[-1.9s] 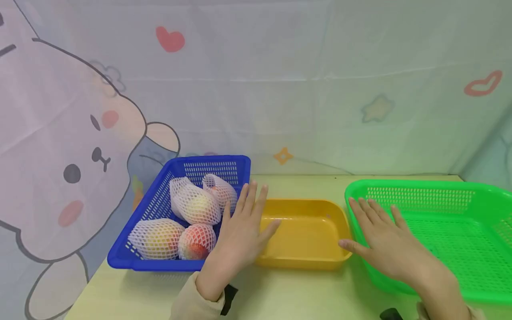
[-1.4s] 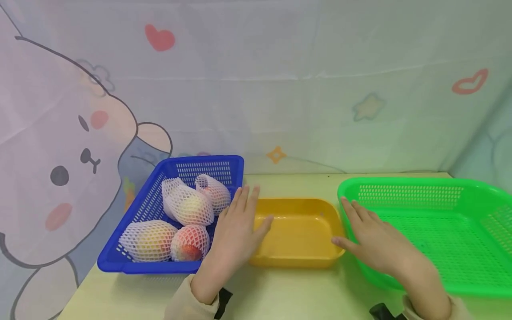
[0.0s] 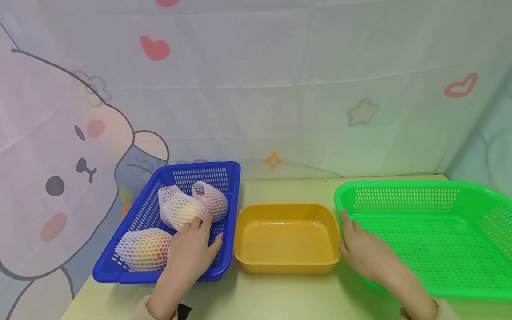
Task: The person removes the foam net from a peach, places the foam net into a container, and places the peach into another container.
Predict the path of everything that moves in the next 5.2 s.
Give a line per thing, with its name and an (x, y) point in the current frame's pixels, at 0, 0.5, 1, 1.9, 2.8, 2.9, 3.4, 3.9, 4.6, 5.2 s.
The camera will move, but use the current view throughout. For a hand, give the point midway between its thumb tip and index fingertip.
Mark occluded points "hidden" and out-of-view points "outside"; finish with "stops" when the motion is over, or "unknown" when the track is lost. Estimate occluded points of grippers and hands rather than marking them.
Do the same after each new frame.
left hand: (218, 222) (208, 228) (201, 232) (196, 242) (197, 243) (197, 243) (197, 242) (199, 240) (196, 237) (195, 235)

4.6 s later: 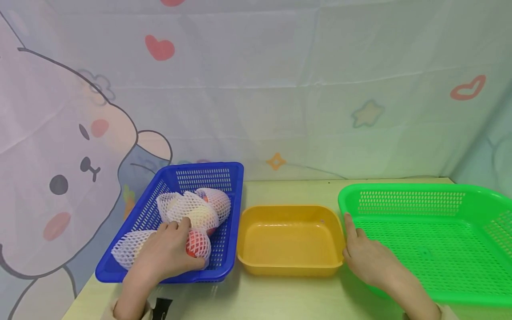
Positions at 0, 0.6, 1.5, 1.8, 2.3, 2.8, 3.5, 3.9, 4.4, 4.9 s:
red peach: (194, 246) (193, 243) (191, 226) (196, 225) (204, 223) (213, 219) (248, 219) (260, 226) (273, 233) (285, 245)
white foam net: (197, 244) (195, 242) (194, 229) (200, 228) (207, 224) (217, 219) (252, 221) (264, 228) (278, 235) (290, 249)
left hand: (198, 237) (197, 236) (197, 219) (203, 218) (210, 215) (218, 211) (249, 212) (260, 219) (272, 228) (283, 240)
right hand: (339, 225) (339, 225) (339, 226) (339, 226) (339, 225) (338, 223) (336, 220) (332, 221) (328, 223) (319, 228)

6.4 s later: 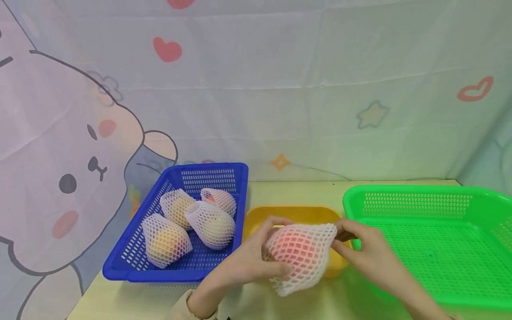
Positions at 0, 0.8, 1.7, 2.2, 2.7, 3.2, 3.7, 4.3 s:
red peach: (294, 252) (292, 248) (294, 250) (299, 253) (302, 252) (304, 251) (307, 249) (310, 248)
left hand: (289, 240) (287, 236) (289, 235) (291, 239) (292, 240) (293, 241) (292, 235) (285, 230)
right hand: (320, 237) (323, 235) (308, 243) (305, 245) (303, 247) (303, 250) (305, 247) (309, 245)

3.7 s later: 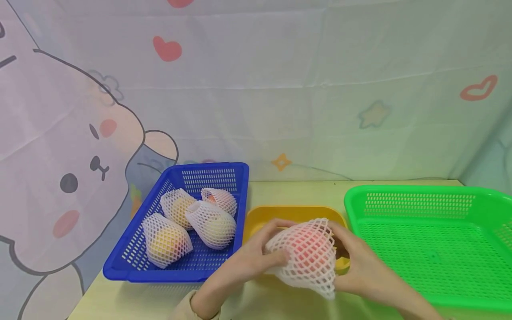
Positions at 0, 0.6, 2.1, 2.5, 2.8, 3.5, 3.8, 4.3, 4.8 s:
red peach: (308, 250) (311, 248) (315, 246) (318, 245) (319, 243) (323, 240) (326, 239) (332, 234) (339, 229)
white foam net: (304, 255) (300, 252) (303, 247) (302, 246) (301, 244) (299, 240) (298, 238) (299, 236) (296, 232)
left hand: (292, 236) (285, 230) (287, 232) (284, 226) (282, 224) (280, 223) (278, 222) (277, 221) (273, 218)
right hand: (306, 248) (309, 245) (317, 242) (317, 242) (317, 241) (319, 235) (321, 232) (326, 229) (329, 223)

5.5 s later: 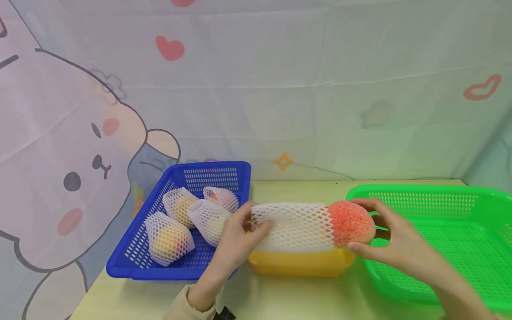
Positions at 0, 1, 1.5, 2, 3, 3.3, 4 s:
red peach: (350, 225) (366, 228) (372, 228) (374, 229) (386, 233) (387, 238) (387, 243)
white foam net: (292, 227) (291, 218) (294, 220) (290, 216) (275, 217) (275, 222) (277, 235)
left hand: (269, 215) (268, 215) (271, 222) (269, 221) (269, 220) (272, 222) (278, 241)
right hand: (340, 220) (354, 224) (360, 223) (361, 225) (372, 229) (373, 234) (373, 240)

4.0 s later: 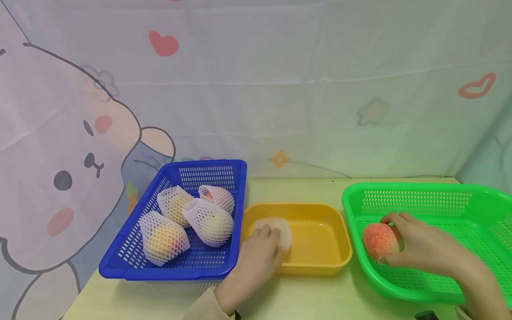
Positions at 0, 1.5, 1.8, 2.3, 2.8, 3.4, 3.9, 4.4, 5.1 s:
red peach: (382, 242) (383, 255) (384, 256) (386, 264) (386, 264) (386, 264) (386, 264) (386, 264) hidden
left hand: (274, 240) (277, 241) (277, 239) (279, 236) (277, 225) (259, 213) (245, 206) (229, 200) (223, 200)
right hand: (368, 239) (370, 246) (370, 245) (366, 242) (363, 237) (361, 234) (358, 228) (349, 229) (339, 227)

